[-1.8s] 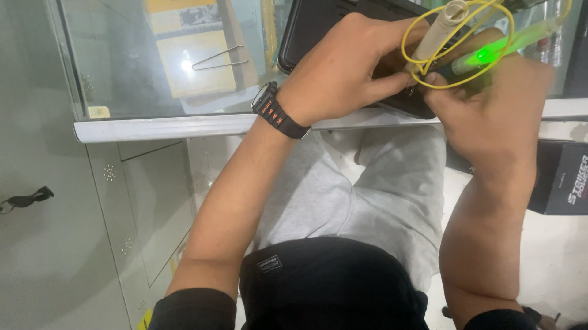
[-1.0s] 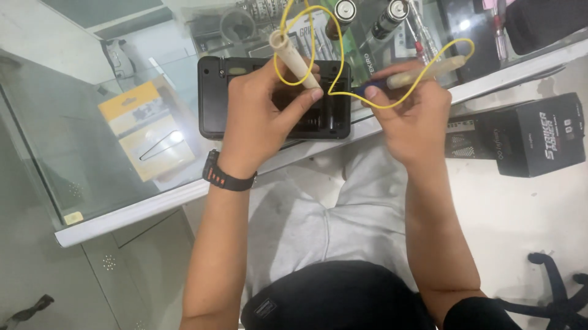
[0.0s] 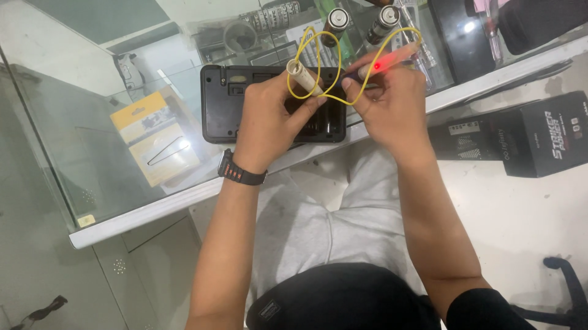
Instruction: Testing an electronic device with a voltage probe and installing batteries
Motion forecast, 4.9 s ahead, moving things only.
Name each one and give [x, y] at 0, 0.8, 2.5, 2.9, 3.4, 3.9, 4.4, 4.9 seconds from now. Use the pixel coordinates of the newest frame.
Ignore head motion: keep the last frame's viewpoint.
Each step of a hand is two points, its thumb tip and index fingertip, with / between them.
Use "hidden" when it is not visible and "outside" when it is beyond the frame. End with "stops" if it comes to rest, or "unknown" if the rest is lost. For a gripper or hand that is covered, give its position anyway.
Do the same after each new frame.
cream test probe with yellow wire: [305, 79] [305, 78] hidden [301, 75] [311, 74] [347, 128] [333, 109] [307, 84]
translucent LED voltage probe with blue tip: [384, 62] [383, 64] [350, 60] [377, 47] [373, 67] [380, 85] [390, 73] [392, 59]
left hand: [324, 96]/[317, 92] [322, 96]/[318, 90] [357, 99]/[352, 72] [330, 106]/[327, 94] [330, 102]/[315, 89] [334, 121]/[333, 111] [326, 109]/[325, 100] [320, 100]/[313, 85]
right hand: [348, 80]/[347, 75] [346, 80]/[349, 73] [346, 81]/[339, 54] [344, 89]/[354, 94] [344, 80]/[353, 66] [334, 91]/[346, 79] [343, 81]/[354, 69] [345, 74]/[359, 71]

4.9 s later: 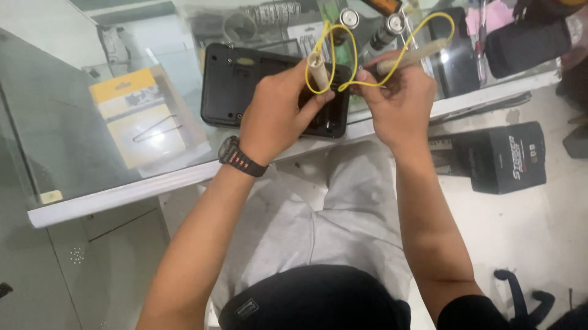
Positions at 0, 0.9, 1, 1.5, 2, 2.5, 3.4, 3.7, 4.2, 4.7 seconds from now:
cream test probe with yellow wire: [320, 75] [316, 77] [317, 77] [316, 76] [281, 67] [308, 70] [315, 66] [355, 151] [351, 178] [254, 137]
translucent LED voltage probe with blue tip: [404, 60] [393, 68] [393, 69] [394, 71] [400, 80] [363, 89] [397, 105] [400, 174] [386, 191] [380, 7]
left hand: [330, 93]/[325, 77] [331, 92]/[318, 83] [331, 93]/[319, 80] [333, 91]/[322, 80] [299, 79]/[299, 55] [308, 103]/[298, 92] [318, 101]/[330, 66] [372, 174]/[366, 140] [375, 194]/[369, 163] [284, 134]/[267, 121]
right hand: [359, 69]/[369, 70] [350, 73]/[357, 74] [350, 75]/[358, 73] [350, 75]/[359, 74] [354, 85]/[362, 86] [327, 106]/[337, 105] [354, 113]/[357, 107] [369, 171]/[369, 156] [367, 195]/[356, 183] [361, 46]/[391, 21]

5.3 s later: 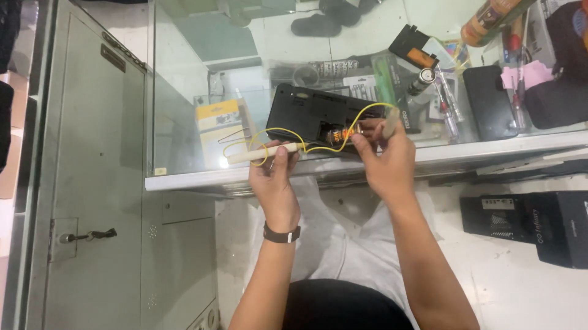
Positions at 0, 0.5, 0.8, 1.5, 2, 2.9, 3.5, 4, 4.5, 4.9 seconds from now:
cream test probe with yellow wire: [265, 153] [274, 152] [275, 163] [297, 167] [260, 137] [266, 107] [260, 117] [262, 110] [264, 105] [261, 115]
translucent LED voltage probe with blue tip: [389, 125] [409, 121] [404, 127] [381, 118] [380, 112] [351, 90] [353, 74] [353, 71] [372, 74] [392, 123]
black D-cell battery: [345, 135] [354, 137] [346, 135] [334, 127] [328, 124] [327, 122] [331, 119] [333, 117] [344, 130] [344, 130]
left hand: [282, 148]/[276, 143] [292, 146]/[287, 141] [298, 151]/[288, 150] [316, 154]/[302, 139] [279, 122]/[291, 126] [302, 111]/[295, 104] [295, 113]/[289, 113] [292, 107]/[286, 108] [299, 103]/[293, 105] [296, 108]/[293, 112]
right hand: [352, 133]/[372, 137] [372, 129]/[385, 138] [365, 134]/[380, 145] [346, 126]/[363, 137] [345, 121]/[361, 131] [332, 105]/[349, 112] [343, 87]/[352, 105] [341, 91]/[349, 106] [354, 92]/[359, 99] [375, 139]/[379, 128]

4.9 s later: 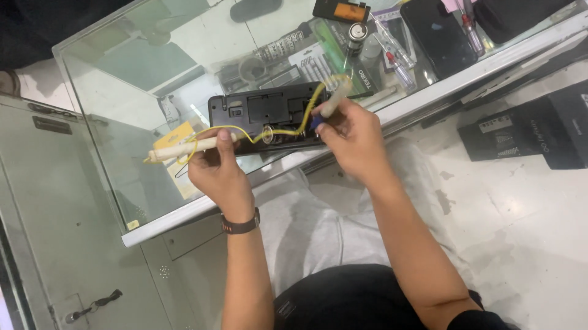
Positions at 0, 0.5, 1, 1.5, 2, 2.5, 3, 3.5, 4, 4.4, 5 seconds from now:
cream test probe with yellow wire: [190, 148] [242, 113] [212, 104] [196, 105] [186, 109] [184, 116] [180, 115] stops
translucent LED voltage probe with blue tip: [331, 104] [342, 99] [303, 85] [303, 80] [302, 82] [301, 78] [297, 77] [297, 77] [296, 76] [295, 76] [280, 78]
black D-cell battery: [276, 136] [279, 133] [253, 124] [254, 124] [253, 126] [252, 133] [250, 129] stops
left hand: [224, 127]/[224, 131] [276, 138]/[251, 131] [243, 123]/[222, 128] [230, 121]/[215, 127] [211, 125]/[207, 123] [210, 120]/[201, 118] [204, 116]/[199, 118] stops
right hand: [320, 127]/[320, 113] [315, 124]/[313, 114] [283, 112]/[282, 106] [283, 106]/[281, 103] [285, 106]/[284, 102] [285, 104]/[284, 98] [283, 103]/[281, 98] [283, 104]/[282, 97] [281, 104]/[280, 98] [281, 104]/[279, 97] [272, 106]/[270, 106]

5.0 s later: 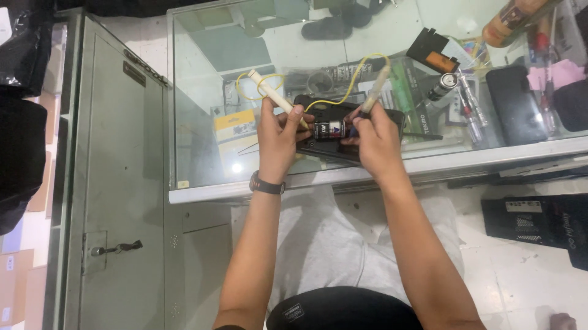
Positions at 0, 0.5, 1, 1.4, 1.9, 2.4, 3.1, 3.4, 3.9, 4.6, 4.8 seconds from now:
cream test probe with yellow wire: [277, 97] [262, 107] [268, 139] [288, 130] [281, 116] [263, 124] [261, 122] [260, 117] [264, 109] [273, 103] [272, 102]
translucent LED voltage probe with blue tip: [373, 95] [398, 50] [375, 53] [432, 59] [360, 90] [341, 89] [342, 77] [348, 64] [346, 63] [353, 61] [352, 60]
black D-cell battery: [329, 130] [373, 91] [389, 82] stops
black D-cell battery: [442, 87] [442, 87] [442, 87] [446, 85] [334, 132] [319, 131] [324, 129] [322, 126] [324, 122] [331, 120] [331, 120]
left hand: [299, 105]/[288, 105] [290, 114]/[281, 111] [283, 148]/[277, 124] [309, 142]/[296, 123] [302, 128]/[288, 108] [283, 129]/[270, 119] [281, 127]/[268, 115] [279, 121]/[267, 108] [283, 116]/[269, 101] [292, 111]/[276, 96] [292, 111]/[277, 96]
right hand: [357, 117]/[353, 117] [364, 100]/[396, 86] [382, 91]/[399, 72] [435, 92]/[451, 78] [340, 119]/[358, 122] [327, 111]/[348, 116] [333, 96]/[339, 109] [346, 83]/[345, 87] [338, 92]/[346, 88] [344, 93]/[346, 88] [344, 95]/[346, 88]

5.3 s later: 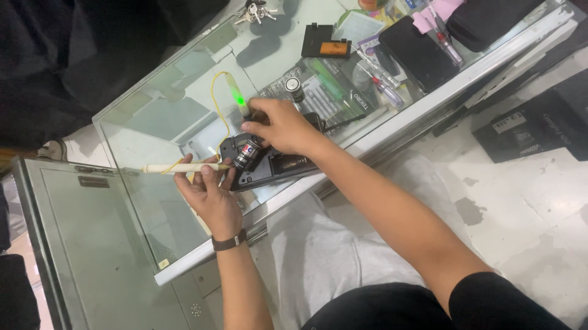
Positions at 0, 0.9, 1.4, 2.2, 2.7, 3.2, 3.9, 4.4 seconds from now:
cream test probe with yellow wire: [184, 168] [165, 191] [213, 188] [276, 223] [336, 225] [371, 132] [354, 44] [338, 46]
translucent LED voltage probe with blue tip: [238, 97] [242, 98] [315, 69] [353, 198] [343, 226] [380, 116] [372, 32] [354, 38]
black D-cell battery: [244, 155] [259, 128] [341, 81] [337, 87] stops
left hand: [203, 166]/[188, 159] [180, 193]/[170, 176] [231, 202]/[231, 190] [258, 239]/[292, 216] [325, 242]/[323, 196] [348, 222]/[338, 180] [247, 190]/[198, 169] [258, 188]/[226, 160]
right hand: [244, 126]/[248, 121] [258, 135]/[271, 119] [336, 92]/[343, 69] [344, 210]/[337, 184] [350, 220]/[337, 195] [384, 115]/[377, 92] [362, 51]/[374, 0] [333, 92]/[326, 73]

